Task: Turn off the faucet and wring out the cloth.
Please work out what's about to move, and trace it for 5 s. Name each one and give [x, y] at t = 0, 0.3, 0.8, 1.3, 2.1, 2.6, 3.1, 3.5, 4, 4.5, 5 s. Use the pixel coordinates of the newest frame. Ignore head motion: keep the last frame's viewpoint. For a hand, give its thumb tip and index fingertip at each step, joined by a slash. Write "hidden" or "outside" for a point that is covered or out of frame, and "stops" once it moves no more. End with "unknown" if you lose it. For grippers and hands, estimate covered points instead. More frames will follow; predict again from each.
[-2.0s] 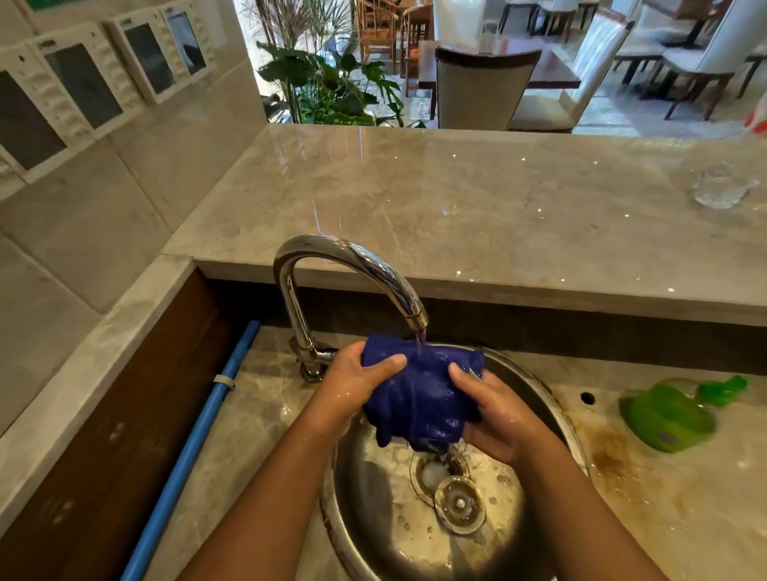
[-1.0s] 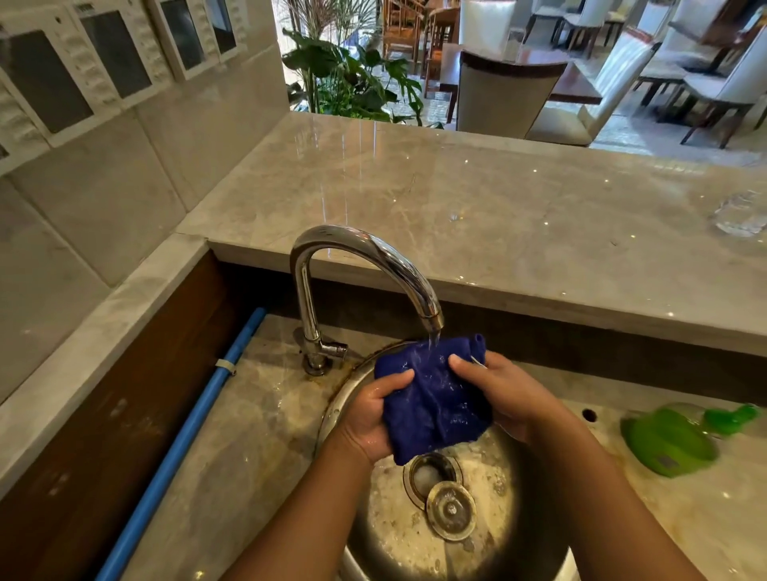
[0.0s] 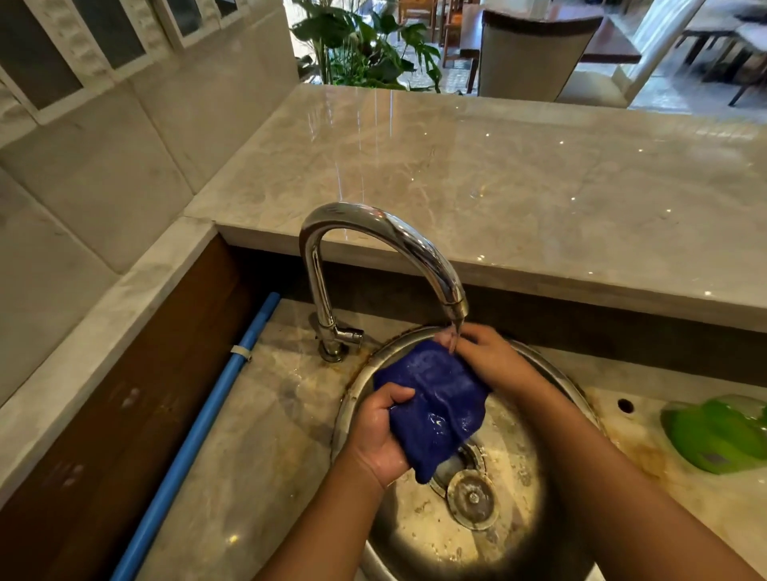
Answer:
blue cloth: [431, 405] [417, 411] [384, 427] [378, 437] [381, 440] [447, 436] [476, 437] [478, 422] [492, 398] [497, 419] [562, 413]
left hand: [423, 397]/[441, 380] [404, 403]/[422, 383] [372, 418]/[380, 395] [367, 432]/[380, 411] [370, 437]/[388, 412] [436, 444]/[459, 414] [465, 436]/[479, 407] [456, 395]/[459, 370] [428, 378]/[445, 363] [466, 404]/[490, 359] [560, 325]/[638, 264]
right hand: [438, 339]/[431, 343] [379, 322]/[373, 313] [354, 337]/[353, 327] [353, 334]/[347, 337] [372, 324]/[364, 339] [501, 368]/[444, 392] [501, 423]/[490, 418] [528, 389]/[515, 396] [555, 394]/[538, 356] [572, 447]/[560, 427] [540, 389]/[501, 354]

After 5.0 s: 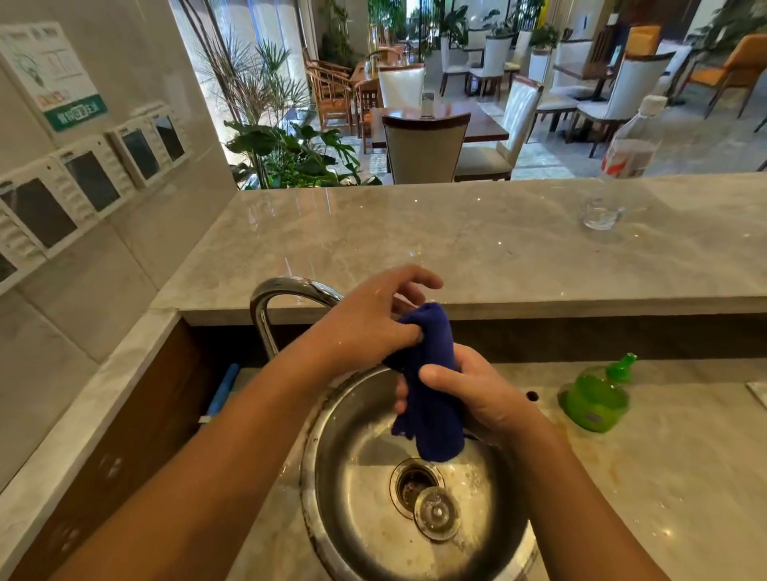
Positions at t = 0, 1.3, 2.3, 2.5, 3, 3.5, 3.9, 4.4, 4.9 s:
blue cloth: [430, 383] [417, 363] [401, 360] [402, 364] [401, 373] [358, 428] [320, 533] [303, 550] [285, 575]
left hand: [419, 330]/[447, 287] [436, 328]/[449, 306] [417, 310]/[408, 324] [416, 313]/[410, 328] [413, 322]/[411, 340] [339, 382]/[358, 364] [274, 487]/[300, 445] [258, 512]/[270, 466] [249, 542]/[272, 482]
right hand: [412, 370]/[393, 358] [408, 368]/[362, 377] [383, 385]/[392, 392] [381, 387]/[397, 413] [385, 402]/[400, 424] [348, 467]/[369, 430] [343, 501]/[315, 513] [326, 514]/[307, 518] [316, 499]/[293, 500]

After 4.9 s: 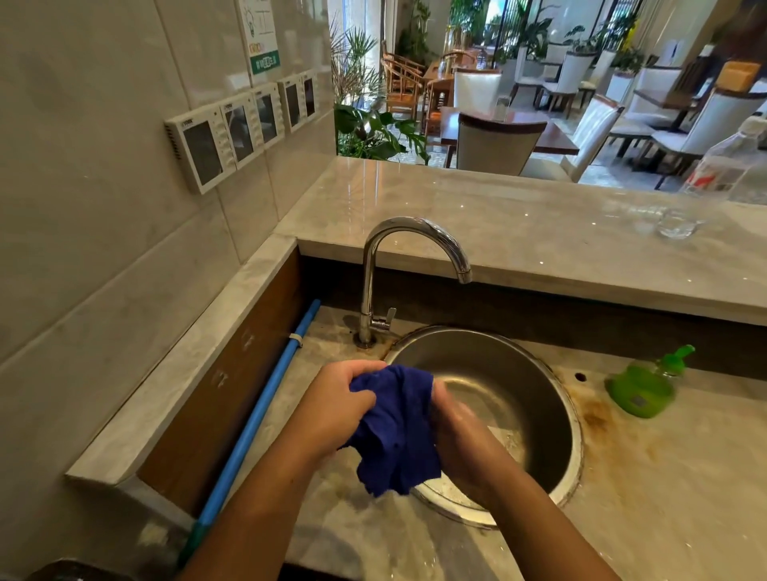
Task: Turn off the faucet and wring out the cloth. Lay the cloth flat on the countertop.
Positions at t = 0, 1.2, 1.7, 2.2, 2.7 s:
blue cloth: [394, 428] [382, 428] [342, 498] [347, 496] [335, 493]
left hand: [368, 400]/[388, 363] [377, 402]/[360, 379] [332, 468]/[323, 462] [310, 457]/[314, 450] [341, 502]/[338, 452]
right hand: [429, 375]/[400, 381] [414, 393]/[422, 385] [366, 488]/[377, 477] [392, 470]/[393, 445] [352, 527]/[365, 466]

